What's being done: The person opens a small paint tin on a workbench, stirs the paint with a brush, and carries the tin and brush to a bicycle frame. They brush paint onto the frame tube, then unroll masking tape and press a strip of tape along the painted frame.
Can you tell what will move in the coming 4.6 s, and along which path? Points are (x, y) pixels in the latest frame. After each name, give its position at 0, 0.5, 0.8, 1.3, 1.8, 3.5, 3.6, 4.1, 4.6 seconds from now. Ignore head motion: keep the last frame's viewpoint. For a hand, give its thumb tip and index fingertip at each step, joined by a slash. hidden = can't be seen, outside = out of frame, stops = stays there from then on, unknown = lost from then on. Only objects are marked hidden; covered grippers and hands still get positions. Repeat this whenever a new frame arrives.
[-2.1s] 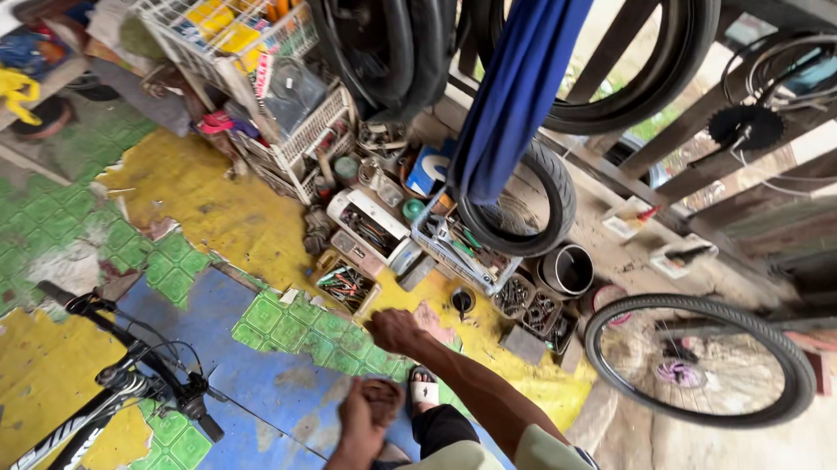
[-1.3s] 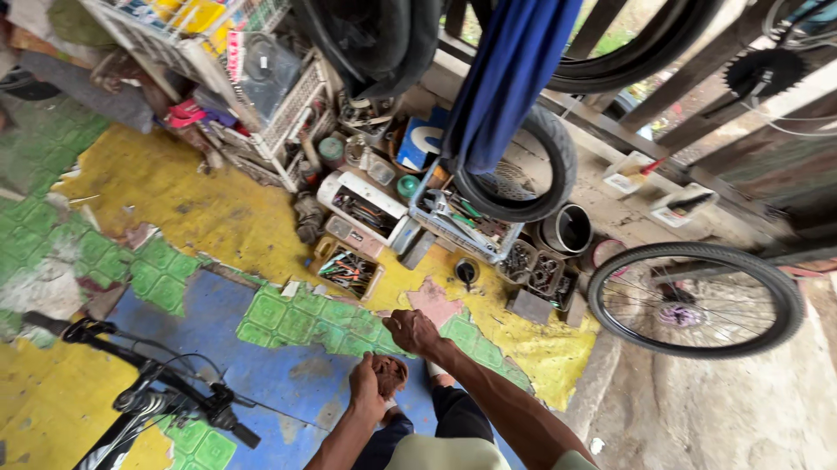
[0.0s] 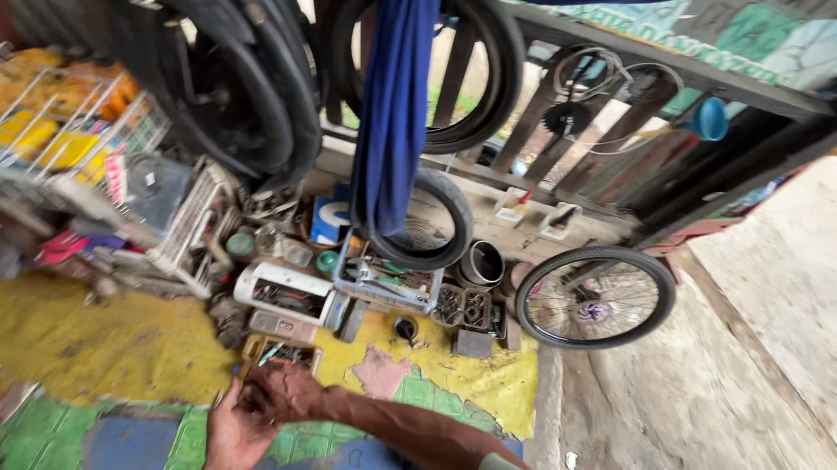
small brown rag: (258, 396) (309, 379) (342, 365) (353, 347) (403, 263) (338, 272) (325, 277) (73, 328) outside
thin wooden paintbrush: hidden hidden hidden hidden hidden hidden (438, 207) (58, 287) outside
left hand: (234, 359)/(253, 375) (298, 338)/(308, 343) (334, 332)/(341, 337) (347, 318)/(359, 319) (391, 238)/(407, 240) (309, 254)/(338, 266) (292, 257)/(325, 272) (22, 332)/(55, 313) outside
right hand: (234, 401)/(236, 390) (289, 377)/(288, 352) (337, 349)/(331, 338) (403, 298)/(396, 296) (610, 85)/(618, 62) (479, 156)/(472, 140) (435, 203)/(424, 189) (93, 283)/(106, 288) outside

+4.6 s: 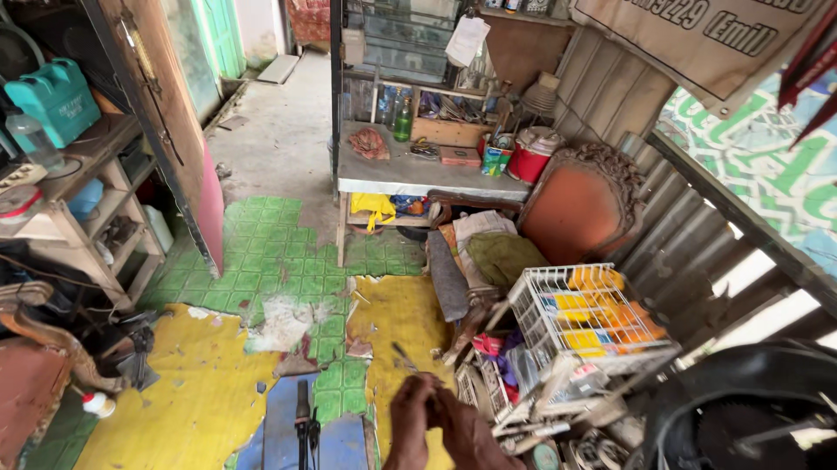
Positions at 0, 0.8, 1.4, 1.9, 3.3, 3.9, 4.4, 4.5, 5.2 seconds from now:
small brown rag: (430, 402) (405, 234) (410, 178) (405, 145) hidden (408, 118) (402, 128) (399, 134) (387, 165)
thin wooden paintbrush: (408, 362) (400, 213) (429, 160) (419, 137) (421, 150) (413, 119) (410, 129) (406, 135) (394, 165)
small paint tin: hidden (504, 85) (504, 85) (504, 85) (507, 86) (512, 87) (476, 100) (461, 114) (401, 160)
round tin lid: hidden hidden hidden hidden (508, 85) (512, 87) (476, 100) (461, 115) (401, 161)
left hand: (426, 372)/(437, 377) (402, 218)/(404, 227) (419, 171)/(413, 179) (413, 140)/(406, 147) (421, 148)/(417, 150) (416, 119)/(412, 121) (414, 128)/(406, 130) (410, 135)/(402, 137) (396, 166)/(389, 166)
right hand: (439, 407)/(439, 404) (419, 222)/(418, 223) (429, 158)/(426, 163) (414, 139)/(421, 150) (502, 85)/(517, 86) (503, 87)/(514, 84) (472, 102)/(478, 100) (456, 118)/(461, 115) (398, 163)/(402, 156)

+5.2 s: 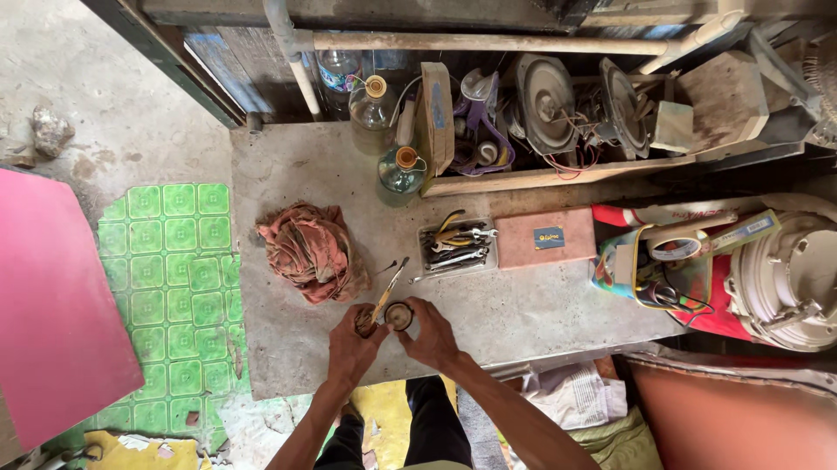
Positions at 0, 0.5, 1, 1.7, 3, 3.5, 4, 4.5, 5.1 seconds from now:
small brown rag: (365, 320) (368, 317) (337, 329) (289, 358) hidden hidden hidden hidden hidden
thin wooden paintbrush: (385, 296) (383, 294) (351, 303) (318, 332) stops
small paint tin: (399, 316) (390, 312) (390, 312) (390, 312) (385, 312) stops
round tin lid: (399, 315) (390, 312) (390, 312) (390, 312) (387, 311) stops
left hand: (389, 325)/(371, 312) (394, 323)/(370, 300) (349, 316)/(336, 315) (301, 321)/(294, 316) (397, 321)/(388, 284) (397, 324)/(387, 284) (398, 324)/(387, 285) (385, 326)/(389, 286) (377, 324)/(391, 287)
right hand: (392, 327)/(403, 290) (425, 284)/(428, 256) (442, 240)/(439, 226) (424, 319)/(418, 325) (415, 308)/(412, 295) (415, 312)/(411, 300) (417, 306)/(411, 291) (422, 321)/(410, 302) (408, 310)/(395, 293)

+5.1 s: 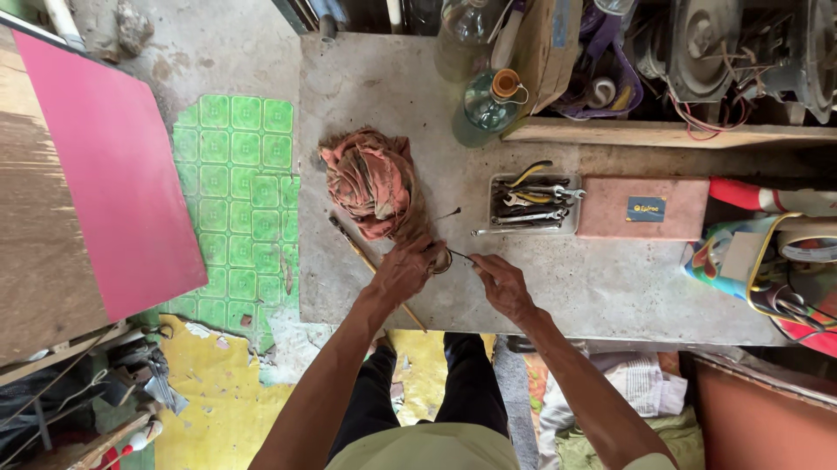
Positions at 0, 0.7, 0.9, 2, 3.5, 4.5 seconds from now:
round tin lid: (439, 257) (439, 257) (439, 259) (420, 245) (504, 275) hidden
thin dark metal tool: (464, 257) (465, 267) (462, 267) (476, 258) (496, 265) (460, 281)
left hand: (434, 268)/(454, 231) (446, 264)/(438, 248) (444, 267)/(441, 245) (443, 255)/(443, 240) (454, 279)/(422, 237) (452, 286)/(435, 253)
right hand: (469, 259)/(459, 238) (473, 277)/(472, 257) (467, 277)/(467, 258) (475, 265)/(474, 249) (496, 289)/(515, 264) (461, 281)/(468, 276)

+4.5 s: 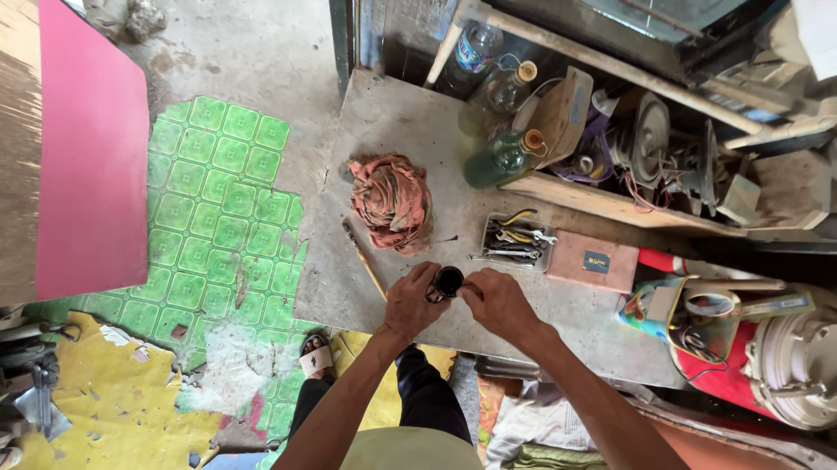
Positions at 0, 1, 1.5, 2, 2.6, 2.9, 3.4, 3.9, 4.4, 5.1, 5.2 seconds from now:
small paint tin: (447, 281) (424, 283) stops
thin dark metal tool: (462, 289) (443, 294) (439, 293) hidden hidden hidden (445, 292) (444, 285) (444, 288) stops
left hand: (446, 297)/(439, 265) (420, 299)/(414, 262) (417, 300)/(408, 261) (417, 299)/(407, 260) (414, 299)/(407, 260) (414, 302)/(407, 261) (416, 297)/(410, 258) stops
right hand: (463, 288)/(469, 285) (440, 296)/(448, 292) (435, 294)/(446, 293) (433, 293)/(442, 290) (432, 295)/(441, 292) (434, 293)/(444, 291) stops

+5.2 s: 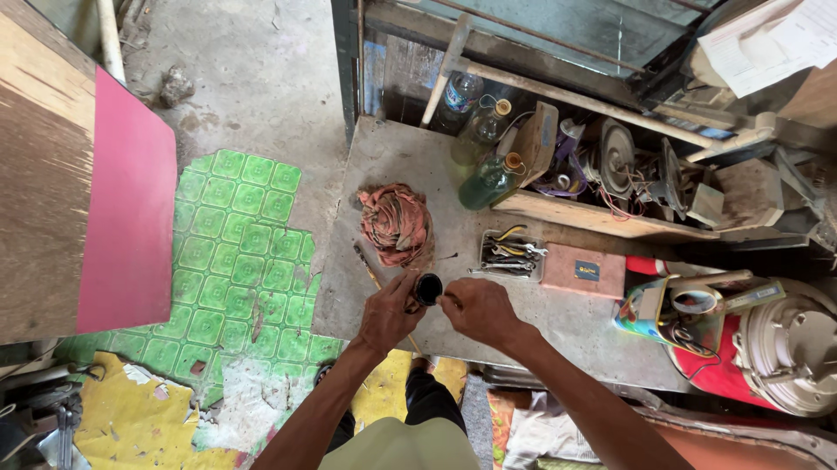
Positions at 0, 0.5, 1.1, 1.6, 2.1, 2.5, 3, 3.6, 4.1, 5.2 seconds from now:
thin dark metal tool: (445, 296) (442, 293) hidden hidden hidden hidden hidden hidden (448, 291) (466, 292)
right hand: (441, 297)/(451, 296) (440, 297)/(448, 295) (440, 295)/(451, 295) (440, 293)/(451, 295) (442, 293)/(452, 295) (441, 295)/(452, 297) (442, 295)/(452, 298) (443, 297)/(454, 299) (449, 293)/(458, 294) (486, 290)/(490, 293)

